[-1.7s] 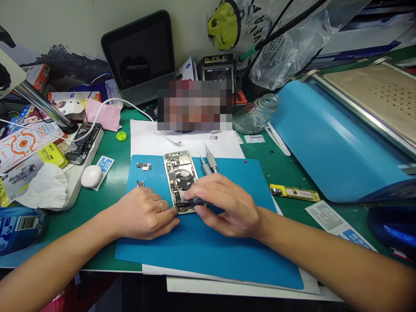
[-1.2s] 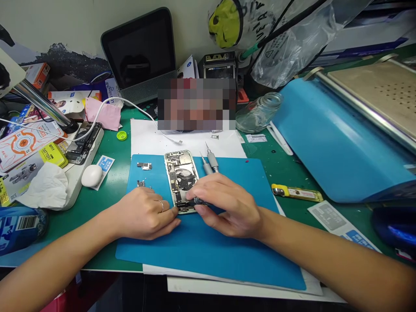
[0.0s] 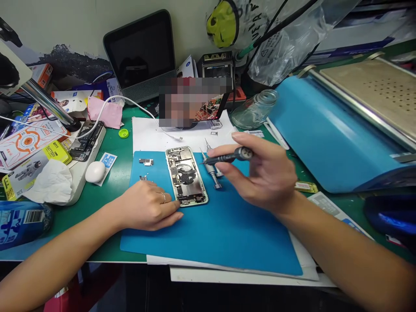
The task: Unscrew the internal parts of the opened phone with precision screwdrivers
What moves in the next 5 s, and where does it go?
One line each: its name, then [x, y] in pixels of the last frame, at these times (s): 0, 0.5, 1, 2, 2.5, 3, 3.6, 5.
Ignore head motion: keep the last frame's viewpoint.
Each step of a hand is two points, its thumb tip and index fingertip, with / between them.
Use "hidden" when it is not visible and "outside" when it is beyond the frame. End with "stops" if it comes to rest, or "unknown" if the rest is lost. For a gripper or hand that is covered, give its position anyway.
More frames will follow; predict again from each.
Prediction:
dark gray precision screwdriver: [226, 158] [248, 141] [248, 143] [191, 191] [205, 175] [199, 166] [210, 171] [207, 169]
left hand: [182, 214]/[175, 208] [162, 201]/[156, 206] [155, 193]/[152, 200] [168, 189]/[174, 187] [175, 190]/[177, 183] [172, 186]/[174, 184] [178, 191]/[179, 189] [179, 191]/[178, 192]
right hand: [217, 168]/[237, 137] [236, 146]/[247, 126] [240, 142]/[261, 116] [192, 195]/[192, 188] [205, 176]/[212, 160] [198, 170]/[204, 145] [204, 181]/[225, 145] [205, 176]/[218, 142]

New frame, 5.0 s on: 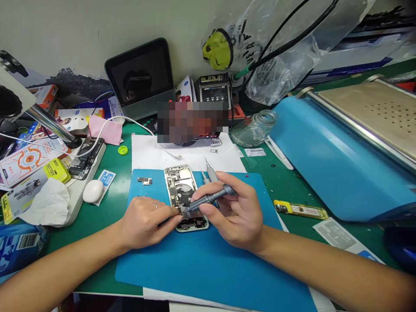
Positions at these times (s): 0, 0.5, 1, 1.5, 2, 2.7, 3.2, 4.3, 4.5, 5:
dark gray precision screwdriver: [206, 200] [206, 201] [207, 203] [210, 200] [215, 204] [212, 203] [211, 204] [205, 207] [204, 203] [210, 198]
right hand: [205, 205]/[217, 174] [205, 207]/[219, 174] [206, 210]/[223, 176] [204, 209]/[222, 175] [204, 212]/[225, 181] [202, 210]/[217, 182] [201, 212]/[215, 185] [197, 211]/[215, 186] [197, 209]/[213, 182] [199, 205]/[219, 183]

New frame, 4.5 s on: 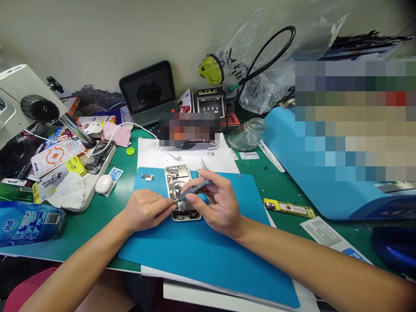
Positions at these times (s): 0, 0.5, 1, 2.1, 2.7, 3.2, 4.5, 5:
dark gray precision screwdriver: [192, 190] [197, 186] [198, 186] [197, 185] [206, 178] [203, 176] [199, 186] [184, 199]
left hand: [174, 204]/[171, 205] [174, 201]/[172, 201] [175, 202]/[173, 200] [178, 204]/[175, 203] [187, 195]/[183, 199] [185, 193]/[182, 194] [172, 201]/[164, 208] [175, 214]/[161, 215]
right hand: [188, 196]/[198, 172] [190, 194]/[203, 173] [192, 193]/[204, 172] [192, 192]/[205, 171] [203, 183]/[217, 162] [199, 181]/[212, 164] [196, 194]/[208, 166] [189, 208]/[188, 186]

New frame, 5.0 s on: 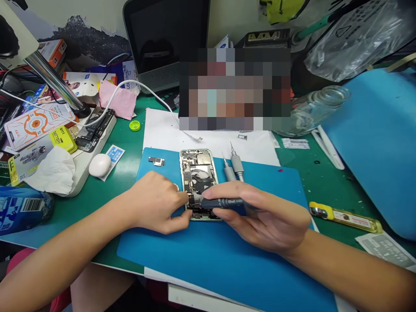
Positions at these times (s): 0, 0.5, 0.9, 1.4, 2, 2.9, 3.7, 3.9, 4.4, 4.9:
dark gray precision screwdriver: [219, 203] [208, 204] [206, 205] [197, 214] [197, 208] [193, 209] [195, 210] [195, 210] [193, 212] [196, 210]
left hand: [188, 210]/[169, 209] [190, 214]/[171, 211] [187, 213]/[171, 212] [183, 213]/[169, 211] [192, 210]/[168, 206] [196, 215]/[166, 205] [195, 220]/[165, 206] [194, 224]/[165, 206] [194, 221]/[167, 206] [193, 220]/[165, 207]
right hand: [216, 210]/[245, 189] [211, 212]/[229, 195] [209, 214]/[223, 200] [208, 219]/[199, 218] [199, 215]/[193, 204] [202, 213]/[192, 202] [206, 215]/[194, 204] [206, 211]/[195, 205] [200, 215]/[192, 207] [206, 216]/[195, 212]

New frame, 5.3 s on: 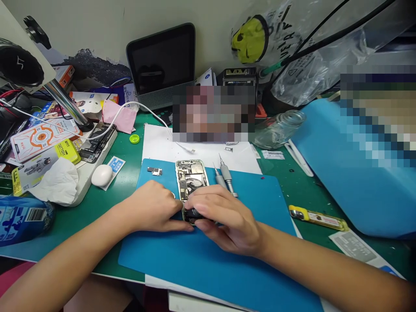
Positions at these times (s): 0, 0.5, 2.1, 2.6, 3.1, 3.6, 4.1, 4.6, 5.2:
dark gray precision screwdriver: [192, 213] [192, 213] [191, 215] [198, 221] [202, 226] [200, 219] [204, 215] [205, 214] [198, 216]
left hand: [192, 226]/[164, 214] [191, 225]/[165, 215] [177, 223]/[159, 219] unknown
right hand: [200, 220]/[192, 211] [200, 220]/[192, 211] [199, 219]/[191, 210] [198, 222]/[196, 218] [198, 225]/[205, 223] [196, 221]/[194, 216] [198, 219]/[198, 205] [202, 216]/[202, 199] [196, 218]/[194, 208]

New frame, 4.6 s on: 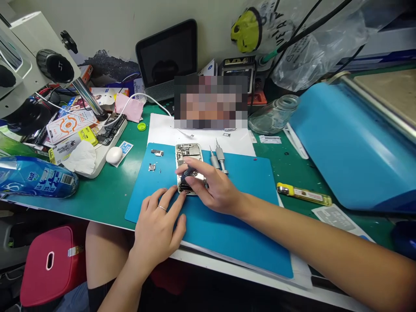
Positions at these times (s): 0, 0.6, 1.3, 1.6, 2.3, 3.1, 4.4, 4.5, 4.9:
dark gray precision screwdriver: [188, 174] [183, 176] [255, 142] [250, 149] [235, 162] [224, 160] hidden hidden hidden
right hand: [188, 180]/[184, 160] [184, 182]/[178, 166] [240, 152]/[245, 133] [245, 152]/[234, 147] [238, 163]/[229, 168] [233, 157]/[219, 160] [220, 181]/[205, 173] [219, 180]/[205, 169] [222, 175]/[213, 175]

